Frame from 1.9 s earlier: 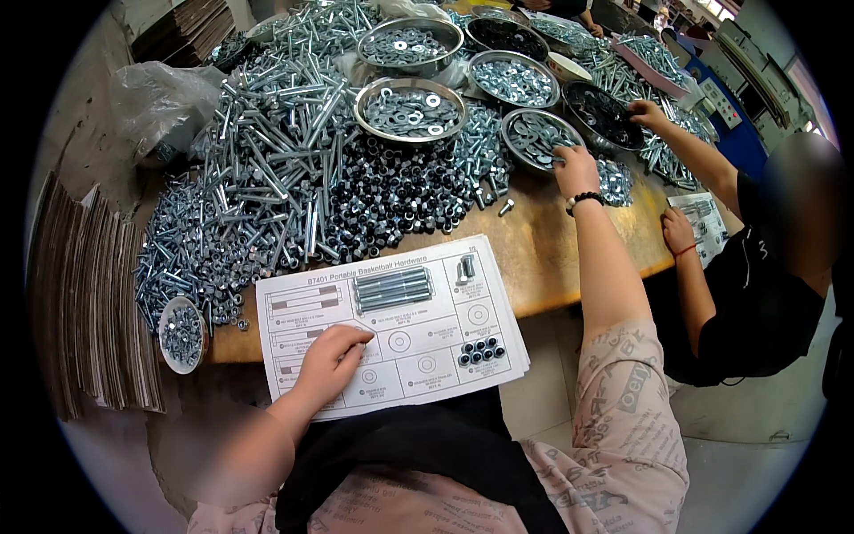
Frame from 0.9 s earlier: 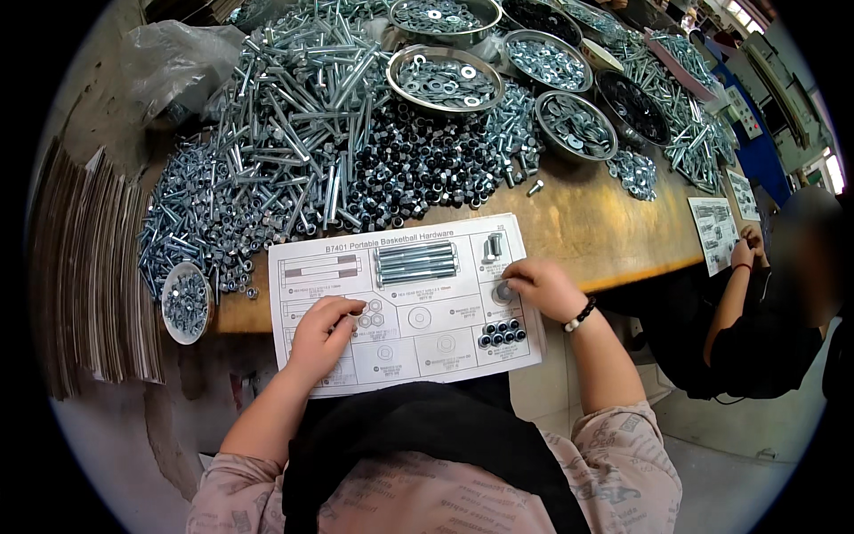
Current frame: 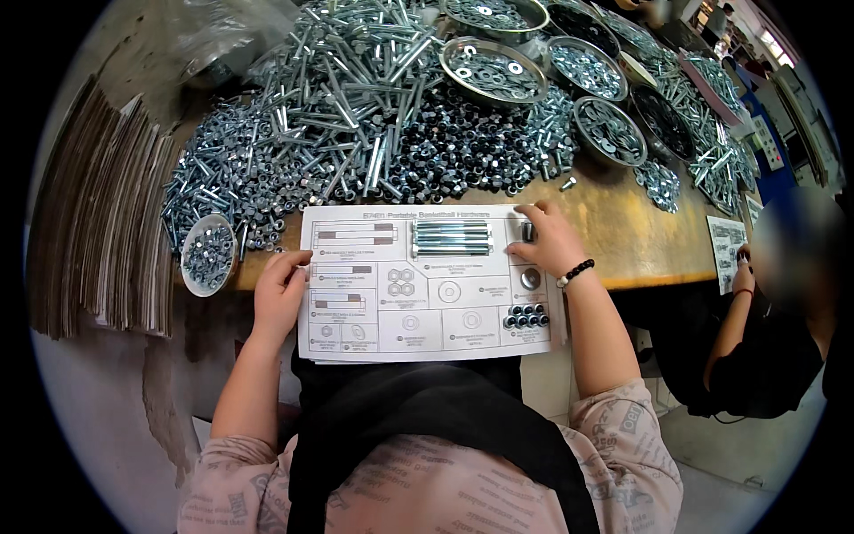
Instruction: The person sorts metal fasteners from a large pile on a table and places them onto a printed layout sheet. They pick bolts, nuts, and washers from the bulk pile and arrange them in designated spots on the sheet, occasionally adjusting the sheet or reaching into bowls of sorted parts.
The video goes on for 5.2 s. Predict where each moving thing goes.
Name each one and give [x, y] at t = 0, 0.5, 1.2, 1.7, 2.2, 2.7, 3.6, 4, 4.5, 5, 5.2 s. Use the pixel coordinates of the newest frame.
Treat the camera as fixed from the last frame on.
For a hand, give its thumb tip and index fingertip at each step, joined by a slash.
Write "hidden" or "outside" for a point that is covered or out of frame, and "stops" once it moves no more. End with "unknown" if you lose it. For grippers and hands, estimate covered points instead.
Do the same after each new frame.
pair of silver bolts: hidden hidden hidden hidden hidden [318, 195] [349, 300] stops
small silver nut: hidden hidden hidden hidden hidden hidden hidden hidden hidden [300, 298] [331, 330]
left hand: [304, 273]/[310, 257] [264, 229]/[261, 206] [218, 177]/[215, 162] [213, 192]/[222, 176] [209, 193]/[219, 180] [302, 206]/[305, 186] [320, 305]/[323, 292] [331, 311]/[325, 294] [226, 250]/[233, 246] [305, 307]/[304, 287] [335, 340]/[336, 318]
right hand: [515, 249]/[522, 214] [533, 234]/[535, 207] [464, 259]/[460, 236] [463, 273]/[461, 253] [460, 279]/[458, 259] [366, 248]/[369, 209] [388, 318]/[392, 298] [382, 312]/[381, 294] [413, 304]/[416, 283] [415, 307]/[416, 292] [418, 309]/[419, 294]

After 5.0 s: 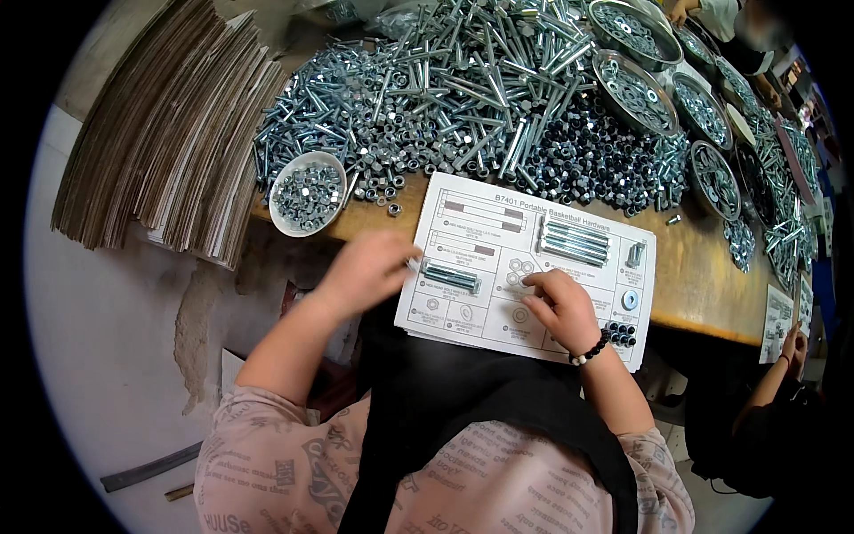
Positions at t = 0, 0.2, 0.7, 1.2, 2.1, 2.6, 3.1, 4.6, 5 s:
small silver nut: [412, 266] [432, 305] stops
bunch of silver hex nuts: hidden hidden hidden [394, 210] [393, 217] [396, 216] [523, 226] [517, 273] [517, 273]
left hand: [411, 275]/[417, 254] [431, 315]/[439, 293] [432, 279]/[437, 255] [402, 219]/[387, 190] [396, 233]/[386, 202] [398, 233]/[390, 213] [408, 228]/[407, 211] [403, 209]/[403, 195] [402, 217]/[405, 205]
right hand: [524, 300]/[528, 285] [527, 303]/[530, 288] [491, 298]/[493, 279] [428, 198]/[426, 188] [413, 219]/[406, 203] [413, 213]/[404, 202] [517, 240]/[515, 222] [654, 131]/[652, 120] [635, 114]/[630, 106]

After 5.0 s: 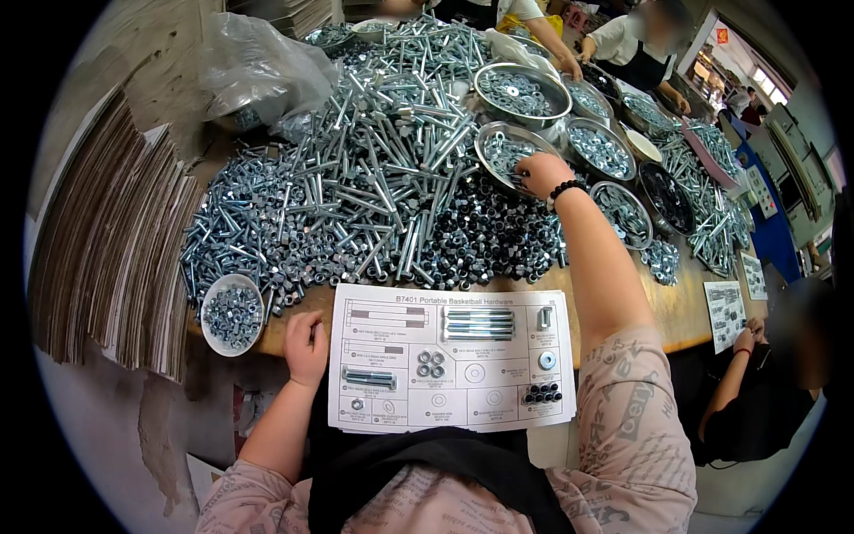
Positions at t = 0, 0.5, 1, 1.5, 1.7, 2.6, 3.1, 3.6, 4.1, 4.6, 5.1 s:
printed hardware layout sheet: [447, 358] [447, 358] [447, 358] [447, 358] [447, 358] [451, 356] [454, 357] [454, 356] [528, 351] [555, 349] [556, 348]
large flat washers: [547, 359] [547, 359] [547, 359] [547, 359] [547, 359] [547, 359] [547, 359] [547, 359] [618, 354] [638, 353] [639, 351]
pair of silver bolts: [368, 379] [368, 379] [368, 379] [368, 379] [368, 379] [368, 379] [368, 379] [368, 379] [469, 370] [505, 358] [505, 355]
small silver nut: [356, 405] [356, 405] [356, 405] [356, 405] [356, 405] [356, 405] [356, 405] [356, 405] [454, 398] [491, 383] [489, 381]
bunch of silver hex nuts: [431, 364] [431, 364] [431, 364] [431, 364] [431, 364] [431, 364] [431, 364] [431, 364] [523, 353] [555, 346] [555, 343]
stack of medium flat washers: [524, 170] [482, 231] [440, 354] [463, 360] [480, 389] [485, 394] [485, 394] [485, 394] [566, 382] [594, 377] [595, 375]
left hand: [319, 326]/[319, 314] [337, 325]/[325, 297] [440, 370]/[450, 339] [462, 381]/[478, 354] [476, 401]/[489, 382] [332, 332]/[328, 308] [320, 332]/[321, 317] [323, 325]/[327, 315] [419, 329]/[422, 313] [471, 321]/[472, 304] [471, 319]/[469, 300]
right hand: [525, 179]/[520, 172] [490, 228]/[475, 221] [446, 348]/[430, 349] [519, 349]/[503, 334] [560, 350]/[543, 341] [568, 396]/[577, 377] [566, 396]/[570, 382] [569, 394]/[566, 383] [619, 381]/[620, 372] [641, 380]/[638, 372] [642, 378]/[637, 371]

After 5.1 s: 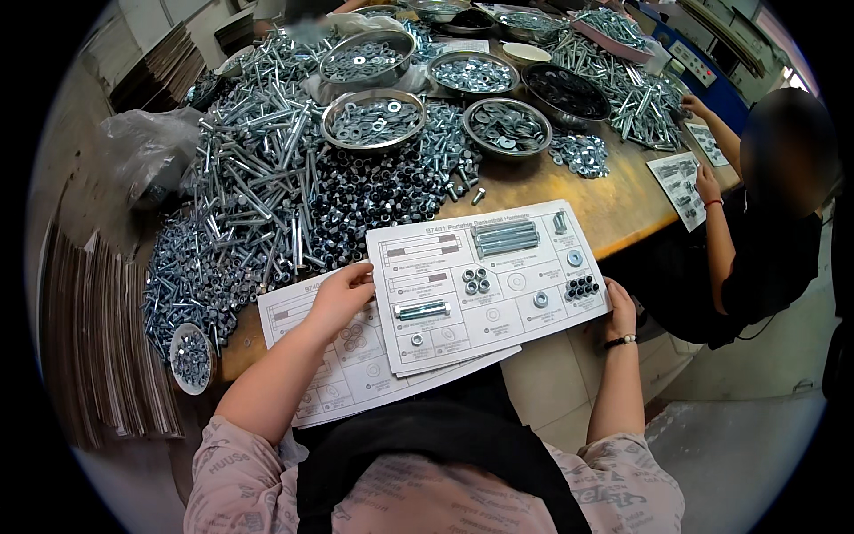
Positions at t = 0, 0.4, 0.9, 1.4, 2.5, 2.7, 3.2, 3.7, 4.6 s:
printed hardware layout sheet: [488, 284] [509, 280] [539, 270] [586, 257] [595, 252] [594, 253] [594, 244] [588, 236] [588, 236]
printed hardware layout sheet: [440, 371] [465, 366] [439, 311] [474, 287] [377, 330] [382, 332] [397, 330] stops
large flat washers: [575, 258] [591, 254] [614, 244] [644, 230] [645, 223] [645, 225] [645, 220] stops
pair of silver bolts: [423, 310] [448, 305] [488, 295] [552, 279] [566, 278] [567, 277] [564, 268] stops
small silver nut: [416, 340] [443, 336] [486, 325] [553, 305] [570, 303] [570, 303] [568, 292] stops
bunch of silver hex nuts: [476, 280] [498, 276] [533, 268] [585, 251] [596, 249] [594, 250] [593, 242] [589, 236] [589, 236]
stack of medium flat washers: [540, 299] [560, 293] [589, 283] [630, 263] [636, 258] [637, 258] [635, 252] [630, 247] [630, 247]
left hand: [374, 286]/[372, 269] [397, 284]/[393, 263] [440, 276]/[434, 258] [507, 283]/[505, 252] [274, 349]/[252, 318] [287, 357]/[263, 324] [293, 346]/[271, 312] [356, 348]/[348, 309] [364, 348]/[357, 311]
right hand: [609, 285]/[601, 278] [631, 278]/[613, 271] [657, 274]/[639, 265] [644, 276]/[636, 266] [659, 272]/[644, 257] [651, 276]/[637, 260] [635, 268]/[627, 259] [661, 264]/[661, 261] [575, 167]/[575, 156]

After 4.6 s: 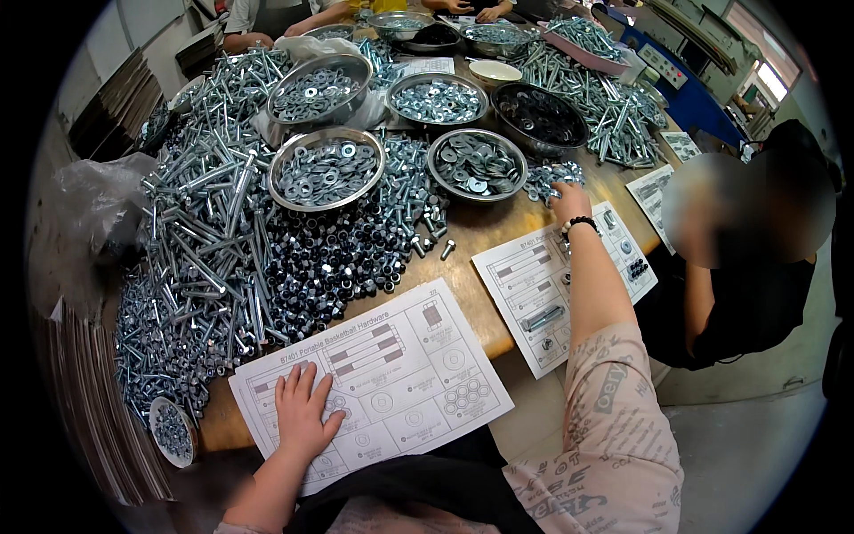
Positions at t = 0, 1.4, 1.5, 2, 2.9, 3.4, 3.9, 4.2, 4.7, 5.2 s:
stack of small shiny washers: [554, 192] [467, 244] [417, 311] [317, 470] [311, 477] [307, 489] [311, 478] [295, 455] [301, 470] [306, 473]
left hand: [341, 416]/[328, 380] [340, 411]/[321, 372] [338, 407]/[310, 361] [352, 463]/[340, 417] [338, 467]/[329, 435] [337, 480]/[323, 452] [333, 464]/[325, 443] [320, 451]/[315, 432] [322, 460]/[326, 437] [325, 470]/[310, 433]
right hand: [551, 198]/[551, 185] [482, 241]/[467, 240] [433, 297]/[418, 298] [350, 435]/[329, 430] [335, 459]/[327, 448] [337, 476]/[325, 457] [335, 464]/[331, 454] [336, 451]/[316, 431] [328, 460]/[306, 449] [336, 463]/[320, 451]

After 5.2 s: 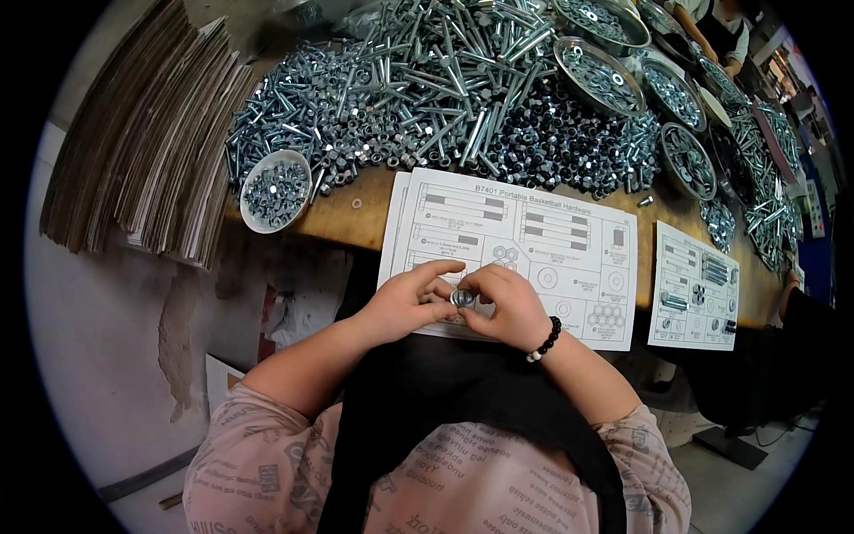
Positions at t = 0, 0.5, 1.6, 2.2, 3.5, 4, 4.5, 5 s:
left hand: [451, 311]/[460, 267] [434, 309]/[447, 277] [446, 315]/[450, 293] [448, 310]/[452, 295] [391, 274]/[384, 248] [402, 291]/[402, 270] [318, 134]/[312, 110] [287, 106]/[291, 106]
right hand: [467, 310]/[465, 289] [470, 315]/[467, 289] [468, 319]/[468, 295] [467, 316]/[469, 296] [499, 302]/[504, 279] [557, 274]/[560, 243] [523, 223]/[523, 220] [524, 215]/[520, 218]

